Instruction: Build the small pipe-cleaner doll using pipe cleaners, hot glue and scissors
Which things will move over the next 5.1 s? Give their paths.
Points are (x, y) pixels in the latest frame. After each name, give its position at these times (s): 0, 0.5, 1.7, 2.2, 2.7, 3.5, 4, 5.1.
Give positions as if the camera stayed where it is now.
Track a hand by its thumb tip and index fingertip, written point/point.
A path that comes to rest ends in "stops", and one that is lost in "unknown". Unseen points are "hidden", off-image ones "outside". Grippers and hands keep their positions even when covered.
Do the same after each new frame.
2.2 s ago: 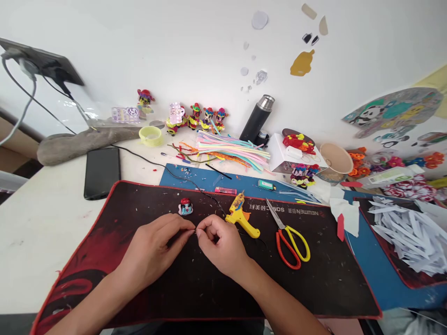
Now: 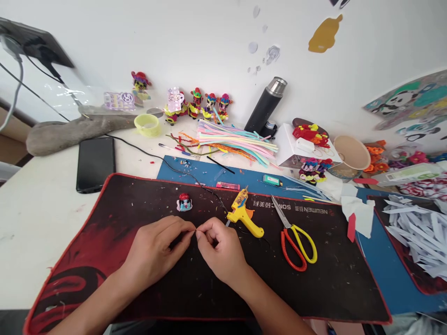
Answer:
small red and light-blue pipe-cleaner doll: (184, 202) (184, 202) (184, 202) (184, 202) (185, 204) (189, 219) stops
left hand: (190, 229)/(195, 232) (188, 231)/(194, 234) (189, 230)/(192, 233) (181, 212)/(180, 190) (185, 209)/(185, 196) (188, 222)/(185, 212) stops

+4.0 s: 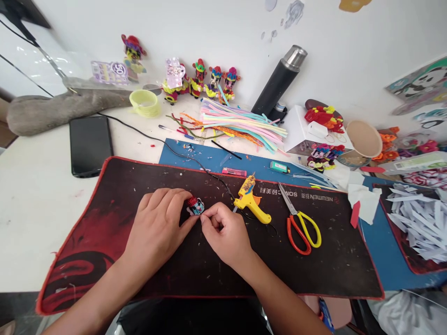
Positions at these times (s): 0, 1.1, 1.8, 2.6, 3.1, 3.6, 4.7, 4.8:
left hand: (194, 209)/(192, 199) (193, 211)/(191, 200) (193, 210)/(192, 200) (193, 211)/(192, 201) (192, 212)/(193, 201) (192, 212)/(190, 200) (196, 217)/(207, 223) (196, 217)/(205, 224)

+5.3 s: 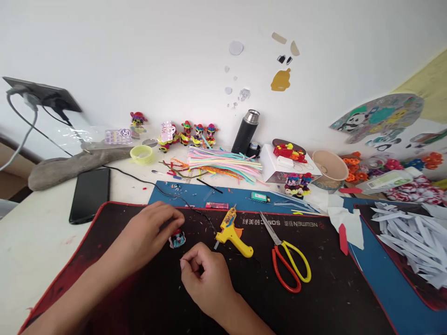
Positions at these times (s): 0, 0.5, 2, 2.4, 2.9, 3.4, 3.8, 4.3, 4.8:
small red and light-blue pipe-cleaner doll: (177, 239) (177, 239) (177, 239) (177, 239) (177, 239) (177, 238) (169, 231) stops
short black pipe cleaner: (210, 185) (210, 185) (165, 217) (161, 244) (155, 234) (174, 229) (169, 230) (161, 231) (153, 232)
left hand: (183, 219)/(180, 227) (199, 189)/(200, 193) (160, 220)/(158, 224) (158, 245)/(165, 242) (162, 240)/(160, 236) (175, 243)/(176, 227) (164, 235)/(178, 220) (160, 237)/(175, 215) (149, 236)/(152, 235)

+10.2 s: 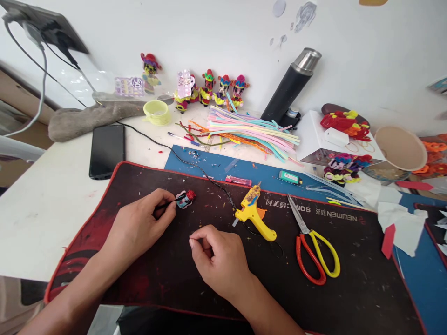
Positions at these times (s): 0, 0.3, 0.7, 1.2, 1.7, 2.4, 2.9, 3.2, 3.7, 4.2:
short black pipe cleaner: (173, 201) (173, 201) (173, 201) (168, 201) (167, 205) (191, 210) (257, 248) (250, 240) (236, 226) (221, 208)
scissors with red and yellow handles: (308, 235) (308, 235) (308, 235) (308, 235) (308, 235) (305, 235) (311, 243) (326, 247) (313, 253) (270, 268)
left hand: (174, 203)/(172, 205) (174, 202)/(172, 204) (174, 202)/(172, 204) (171, 203)/(168, 204) (173, 206)/(171, 206) (198, 214)/(193, 209) (248, 248)/(251, 253) (259, 242)/(265, 249) (255, 225)/(252, 230) (223, 215)/(215, 217)
right hand: (194, 239)/(192, 242) (194, 239)/(192, 242) (194, 239)/(192, 242) (194, 240)/(191, 242) (241, 240)/(236, 242) (312, 253)/(310, 237) (311, 256)/(308, 245) (349, 265)/(317, 245) (338, 279)/(291, 246) (289, 279)/(248, 264)

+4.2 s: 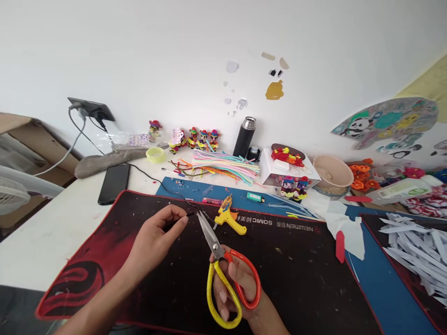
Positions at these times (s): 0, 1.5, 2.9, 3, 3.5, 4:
short black pipe cleaner: (189, 214) (180, 218) (185, 219) stops
scissors with red and yellow handles: (221, 256) (189, 256) stops
left hand: (188, 217)/(186, 222) (174, 222)/(176, 225) (178, 219)/(181, 220) (177, 220)/(180, 221) (177, 222)/(178, 223) (179, 222)/(179, 225)
right hand: (231, 260)/(209, 260) (178, 269)/(179, 254) (181, 258)/(182, 249) (180, 260)/(182, 250) stops

